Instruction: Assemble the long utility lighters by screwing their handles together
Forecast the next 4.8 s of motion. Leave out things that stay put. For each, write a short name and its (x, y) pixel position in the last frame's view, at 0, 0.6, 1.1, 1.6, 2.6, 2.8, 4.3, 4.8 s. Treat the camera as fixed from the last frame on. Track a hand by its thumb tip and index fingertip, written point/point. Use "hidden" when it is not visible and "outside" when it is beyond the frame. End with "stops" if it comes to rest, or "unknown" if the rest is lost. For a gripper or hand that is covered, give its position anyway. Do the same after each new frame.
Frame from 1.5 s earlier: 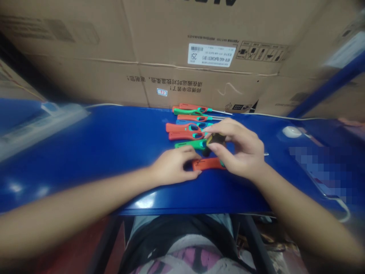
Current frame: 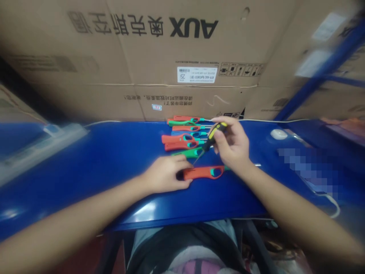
black and yellow screwdriver: (211, 137) (248, 124) (246, 131) (244, 139) stops
red utility lighter: (206, 173) (202, 172) (192, 150) (188, 146) (187, 145) (188, 146) (189, 159) (189, 159)
red utility lighter: (184, 145) (184, 145) (184, 145) (184, 145) (184, 145) hidden (193, 150) (192, 150)
red utility lighter: (181, 139) (181, 139) (181, 139) (180, 139) (190, 135) (191, 134) (191, 142) (193, 141)
left hand: (190, 180)/(193, 170) (193, 184)/(195, 169) (182, 154)/(184, 147) (184, 155)/(183, 143) (183, 158)/(179, 130) (184, 159)/(184, 139) (201, 146)/(187, 129) (198, 141)/(188, 133)
right hand: (216, 131)/(213, 122) (245, 132)/(242, 130) (218, 132)/(214, 129) (201, 145)/(198, 141) (210, 139)/(207, 137) (210, 138)/(204, 135) (192, 134)/(189, 126) (195, 127)/(191, 123)

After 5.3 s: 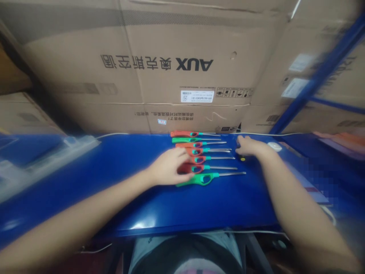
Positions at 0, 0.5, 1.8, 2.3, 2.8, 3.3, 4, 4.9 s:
black and yellow screwdriver: (241, 153) (241, 122) (188, 161) (188, 161) (194, 155) stops
left hand: (193, 174)/(189, 164) (184, 185)/(180, 180) (191, 187)/(184, 183) (191, 187)/(184, 183) (192, 187)/(184, 183) (192, 187)/(188, 180) (191, 187)/(187, 181) (190, 186)/(185, 182)
right hand: (235, 152)/(233, 145) (237, 122)/(237, 123) (181, 159)/(180, 150) (179, 160)/(173, 150) (187, 151)/(182, 142) (187, 155)/(179, 142) (189, 155)/(181, 143) (189, 156)/(183, 142)

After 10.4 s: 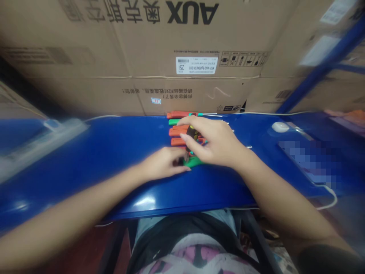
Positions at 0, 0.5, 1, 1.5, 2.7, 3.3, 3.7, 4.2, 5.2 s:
black and yellow screwdriver: (192, 135) (189, 137) (189, 136) (189, 137) (193, 136) (193, 135) (191, 134) (212, 124) (209, 129)
green utility lighter: (194, 162) (194, 162) (194, 162) (194, 162) (197, 162) (195, 162) (195, 162) (204, 160) (203, 164)
left hand: (189, 170)/(183, 165) (189, 170)/(184, 165) (189, 170)/(184, 164) (190, 170)/(183, 165) (190, 170)/(184, 164) (189, 170)/(184, 164) (189, 170)/(186, 163) (188, 163)/(187, 164) (165, 128)/(160, 133)
right hand: (186, 138)/(176, 126) (185, 140)/(176, 125) (184, 140)/(176, 125) (188, 138)/(177, 117) (188, 138)/(184, 127) (189, 139)/(180, 122) (190, 136)/(182, 122) (209, 129)/(205, 123) (207, 133)/(206, 131)

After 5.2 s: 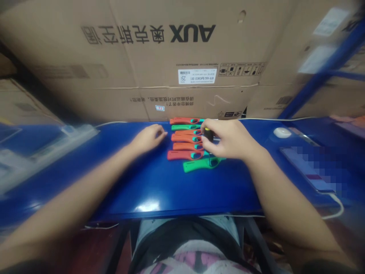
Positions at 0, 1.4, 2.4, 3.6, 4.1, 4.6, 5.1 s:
black and yellow screwdriver: (208, 135) (191, 141) (192, 139) (183, 136) stops
left hand: (167, 134)/(163, 138) (185, 168)/(179, 162) (185, 167)/(178, 162) (185, 166)/(180, 162) stops
right hand: (206, 139)/(204, 137) (186, 143)/(184, 134) (186, 140)/(186, 133) (180, 134)/(175, 129) (180, 135)/(175, 126) (178, 137)/(174, 127) (178, 136)/(177, 131)

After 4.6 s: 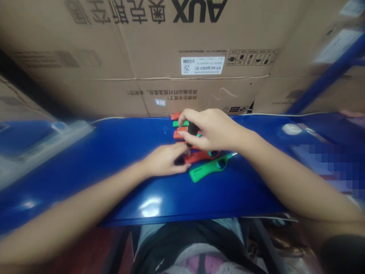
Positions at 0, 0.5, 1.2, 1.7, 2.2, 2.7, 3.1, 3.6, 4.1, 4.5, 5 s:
right hand: (184, 135)/(178, 123) (184, 134)/(182, 127) (181, 136)/(177, 124) (182, 136)/(181, 130) (185, 136)/(180, 129) (184, 136)/(179, 126) (182, 136)/(181, 131) (184, 138)/(182, 132) (186, 139)/(181, 131) stops

